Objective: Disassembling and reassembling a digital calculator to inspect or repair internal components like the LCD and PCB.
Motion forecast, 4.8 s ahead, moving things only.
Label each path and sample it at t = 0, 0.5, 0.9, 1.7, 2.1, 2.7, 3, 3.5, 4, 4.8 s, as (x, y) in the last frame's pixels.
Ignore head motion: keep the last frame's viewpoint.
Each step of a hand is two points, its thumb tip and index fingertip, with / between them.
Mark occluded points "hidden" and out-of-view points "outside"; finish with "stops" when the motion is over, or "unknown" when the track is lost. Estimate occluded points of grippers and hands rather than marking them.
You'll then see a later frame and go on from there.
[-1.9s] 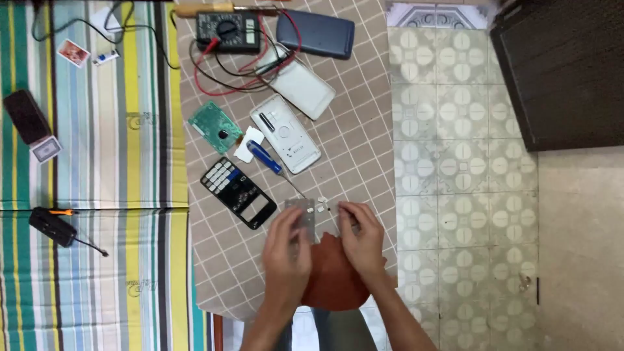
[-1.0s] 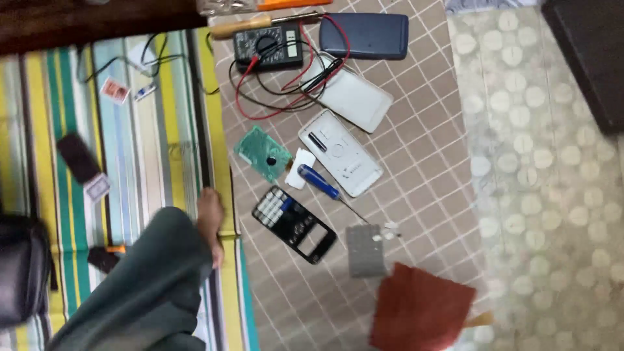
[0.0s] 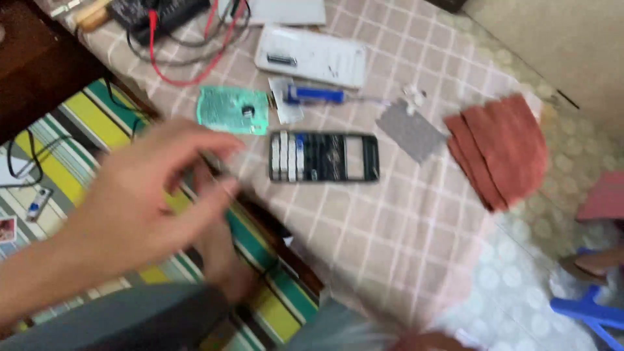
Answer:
small white calculator key: hidden hidden hidden (294, 194) (303, 204) (301, 214) (304, 195) (288, 218) (288, 182) (308, 213)
left hand: (235, 187)/(246, 152) (183, 131)/(200, 115) (241, 124)/(256, 124) (290, 197)/(300, 204) (299, 203)/(308, 215) (295, 214)/(305, 224) (301, 197)/(310, 206) (287, 228)/(294, 229) (278, 216)/(300, 221) (297, 227)/(309, 245)

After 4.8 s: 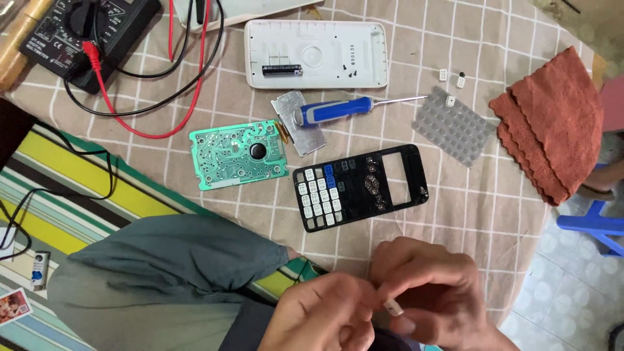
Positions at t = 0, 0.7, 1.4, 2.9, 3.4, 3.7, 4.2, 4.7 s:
small white calculator key: (393, 307) (338, 223) (335, 217) stops
small white calculator key: (449, 100) (449, 100) (449, 100) (449, 100) (400, 141) (365, 170) (291, 230) (306, 226)
left hand: (359, 287)/(374, 299) (318, 244)/(302, 194) (312, 233)/(293, 181) (333, 235)/(296, 172) (453, 104)/(461, 103) (445, 96)/(447, 96) (288, 242)/(286, 227) (306, 242)/(302, 220)
right hand: (390, 318)/(379, 297) (342, 224)/(354, 232) (341, 223)/(349, 225) unknown

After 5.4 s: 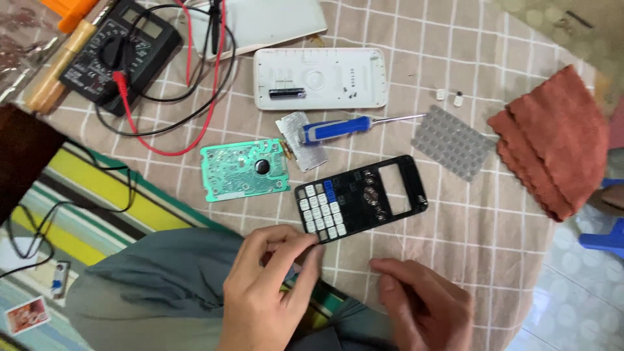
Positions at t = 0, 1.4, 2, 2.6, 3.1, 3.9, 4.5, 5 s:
small white calculator key: (318, 242) (311, 235) (316, 238) (317, 243) (322, 245) (330, 250) stops
left hand: (318, 254)/(317, 238) (310, 236)/(299, 189) (313, 242)/(291, 198) (311, 251)/(293, 210) (310, 261)/(292, 212) (315, 254)/(303, 228) (337, 240)/(294, 200) (337, 243)/(302, 203)
right hand: (387, 277)/(372, 267) (335, 254)/(318, 247) (329, 253)/(318, 243) (324, 251)/(320, 247) (324, 232)/(329, 244) (512, 129)/(512, 125) (465, 100)/(470, 97) (458, 99)/(461, 87)

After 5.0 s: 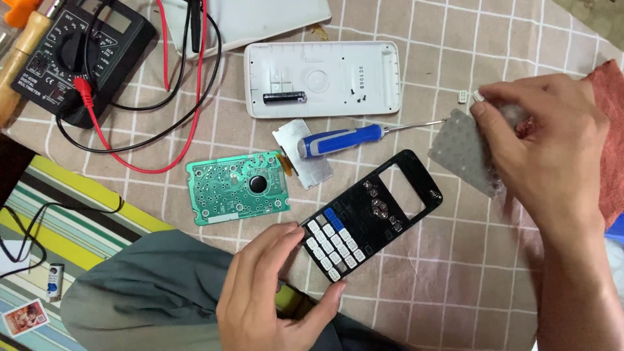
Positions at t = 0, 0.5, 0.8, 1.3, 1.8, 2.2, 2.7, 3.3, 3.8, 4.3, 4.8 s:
blue-handled screwdriver: (363, 135) (363, 135) (363, 135) (363, 135) (363, 135) (363, 135) (358, 138) outside (529, 340) (439, 340) (434, 338)
small white calculator key: (478, 96) (499, 121) (437, 262) (349, 297) (331, 297) hidden hidden hidden hidden hidden hidden
left hand: (339, 273)/(300, 231) (339, 283)/(300, 228) (354, 321)/(352, 298) (352, 308)/(351, 281) (348, 301)/(336, 284) (350, 279)/(346, 266) (346, 284)/(320, 243) (339, 287)/(309, 233) (334, 282)/(319, 258) (332, 286)/(331, 270) (325, 283)/(340, 270)
right hand: (480, 102)/(485, 88) (501, 125)/(490, 124) (448, 268)/(436, 264) (488, 156)/(479, 141) (466, 146)/(461, 137) (466, 225)/(461, 223) (395, 151)/(378, 129) outside (436, 303)/(467, 314) (382, 312)/(407, 322) (380, 315)/(401, 328)

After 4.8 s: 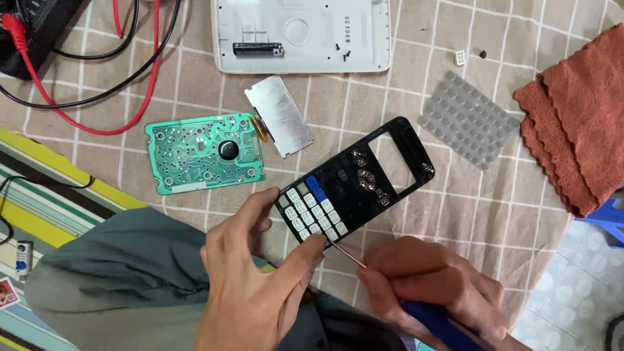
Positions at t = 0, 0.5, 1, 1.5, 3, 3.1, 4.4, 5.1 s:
blue-handled screwdriver: (419, 309) (411, 321) (495, 316) (516, 308) (413, 330) (409, 327) (391, 337) (396, 344)
left hand: (306, 254)/(322, 240) (308, 253)/(323, 238) (311, 258)/(309, 246) (319, 261)/(309, 251) (268, 264)/(299, 242) (269, 263)/(300, 244) (283, 261)/(301, 240) (284, 268)/(307, 254)
right hand: (363, 285)/(384, 299) (347, 279)/(383, 300) (419, 268)/(451, 285) (443, 245)/(480, 275) (346, 309)/(380, 311) (344, 313)/(378, 310) (331, 305)/(363, 306) (338, 312)/(371, 320)

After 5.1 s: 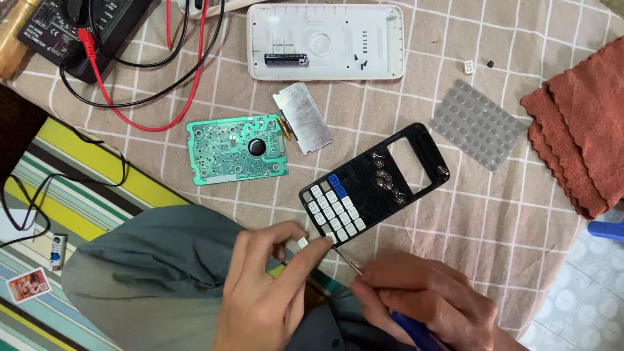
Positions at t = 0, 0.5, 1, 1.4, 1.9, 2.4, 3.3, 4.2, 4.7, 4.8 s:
blue-handled screwdriver: (407, 325) (425, 316) (420, 318) (425, 313) (429, 312) (441, 313) (447, 309) (445, 319) (415, 313) (415, 315)
small white calculator key: hidden hidden (334, 241) (334, 241) (335, 241) (320, 254) (320, 276) (334, 241) stops
small white calculator key: (302, 242) (305, 246) (299, 229) (295, 214) (290, 196) (290, 196) (290, 196) (290, 196) hidden hidden
left hand: (304, 253)/(325, 241) (307, 256)/(328, 240) (314, 253)/(320, 226) (295, 225)/(300, 202) (339, 246)/(330, 230) (319, 255)/(317, 247) (318, 274)/(321, 264) (318, 253)/(319, 232) (338, 252)/(318, 180) (338, 253)/(321, 179)
right hand: (353, 295)/(384, 300) (366, 283)/(398, 291) (361, 294)/(393, 296) (368, 281)/(396, 290) (373, 279)/(403, 291) (379, 274)/(411, 291) (381, 268)/(411, 287) (378, 276)/(406, 293) (353, 283)/(382, 286) (353, 288)/(382, 290)

